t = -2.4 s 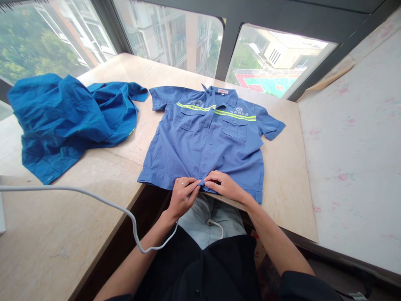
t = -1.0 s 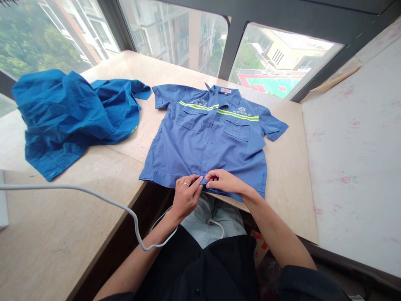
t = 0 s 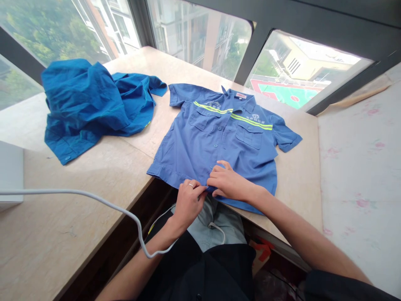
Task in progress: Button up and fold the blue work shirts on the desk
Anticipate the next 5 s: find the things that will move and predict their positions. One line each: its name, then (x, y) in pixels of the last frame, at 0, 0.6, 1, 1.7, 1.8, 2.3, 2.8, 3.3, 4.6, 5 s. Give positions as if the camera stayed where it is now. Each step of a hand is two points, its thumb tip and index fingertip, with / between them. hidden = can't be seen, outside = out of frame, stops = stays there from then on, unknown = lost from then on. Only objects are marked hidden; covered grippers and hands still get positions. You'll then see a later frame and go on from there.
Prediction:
left hand: (205, 192)/(207, 191) (208, 190)/(209, 190) (209, 188)/(213, 186) (209, 187)/(211, 187) (209, 187)/(212, 187) (209, 186)/(212, 187) (208, 187)/(215, 186) (214, 191)/(215, 186) (208, 188)/(214, 185) (207, 188)/(212, 186)
right hand: (213, 192)/(212, 188) (219, 192)/(217, 197) (216, 192)/(215, 195) (217, 193)/(215, 193) (217, 193)/(215, 193) (216, 190)/(215, 190) (216, 188)/(216, 187) (213, 188)/(220, 189) (214, 188)/(210, 182) (215, 188)/(211, 184)

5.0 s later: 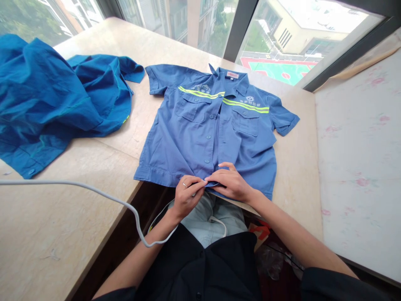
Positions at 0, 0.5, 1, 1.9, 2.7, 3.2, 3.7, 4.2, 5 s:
left hand: (203, 186)/(208, 183) (203, 184)/(207, 181) (204, 185)/(207, 182) (205, 186)/(207, 184) (204, 189)/(207, 188) (204, 187)/(206, 187) (202, 190)/(204, 190) (204, 190)/(203, 185) (188, 174)/(190, 182)
right hand: (212, 186)/(208, 182) (213, 182)/(212, 175) (214, 182)/(210, 175) (215, 182)/(207, 168) (213, 184)/(208, 173) (217, 187)/(215, 175) (212, 194)/(204, 196) (209, 190)/(206, 193) (210, 194)/(206, 201)

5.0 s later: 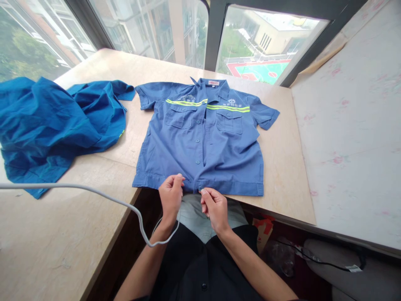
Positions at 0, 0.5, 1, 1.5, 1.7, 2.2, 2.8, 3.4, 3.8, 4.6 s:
blue short-sleeved work shirt with yellow stripe: (203, 133) (203, 133) (203, 133) (203, 135) (202, 136) (202, 140) (204, 141) (205, 142) (204, 141) (201, 141)
left hand: (180, 174)/(183, 181) (203, 181)/(197, 188) (203, 182)/(197, 189) (191, 187)/(191, 198) (176, 186)/(171, 191) (165, 188)/(164, 190) (191, 189)/(194, 205) (196, 191)/(198, 199) (186, 194)/(194, 219) (199, 172)/(200, 170)
right hand: (202, 190)/(201, 197) (203, 190)/(200, 194) (204, 190)/(201, 196) (218, 191)/(219, 173) (223, 190)/(228, 170) (232, 193)/(240, 175) (214, 177)/(197, 178) (207, 178)/(204, 180) (218, 169)/(207, 168) (206, 158)/(207, 160)

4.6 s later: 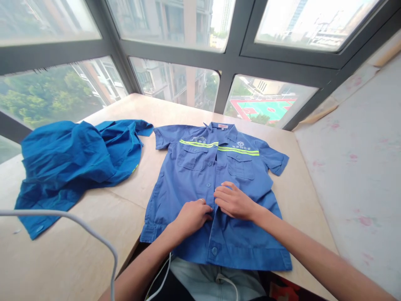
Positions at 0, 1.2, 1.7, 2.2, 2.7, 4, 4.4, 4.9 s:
left hand: (210, 217)/(210, 215) (211, 213)/(210, 216) (213, 210)/(212, 212) (214, 209)/(216, 208) (210, 215)/(214, 208) (210, 211)/(214, 208) stops
right hand: (218, 203)/(219, 206) (218, 214)/(215, 214) (217, 213)/(215, 215) (219, 210)/(214, 206) (218, 210)/(214, 207) (217, 209)/(215, 209) (216, 209)/(215, 205) (217, 211)/(215, 209)

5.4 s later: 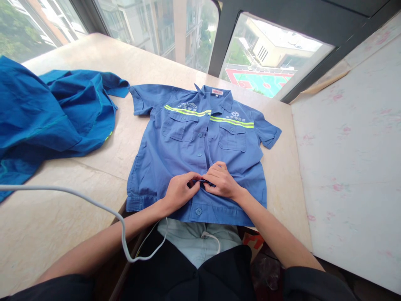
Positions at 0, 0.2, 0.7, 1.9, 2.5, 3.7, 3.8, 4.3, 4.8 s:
left hand: (197, 183)/(201, 180) (200, 185)/(202, 178) (198, 183)/(200, 183) (199, 180)/(202, 178) (199, 179)/(201, 178) (200, 177)/(197, 180) (200, 176)/(198, 180) (200, 178)/(198, 183) (202, 173)/(197, 177)
right hand: (205, 180)/(204, 181) (205, 181)/(203, 180) (205, 181)/(203, 182) (207, 180)/(201, 178) (206, 179)/(203, 178) (216, 175)/(212, 175) (207, 182)/(203, 185) (202, 179)/(202, 183) (202, 180)/(205, 185)

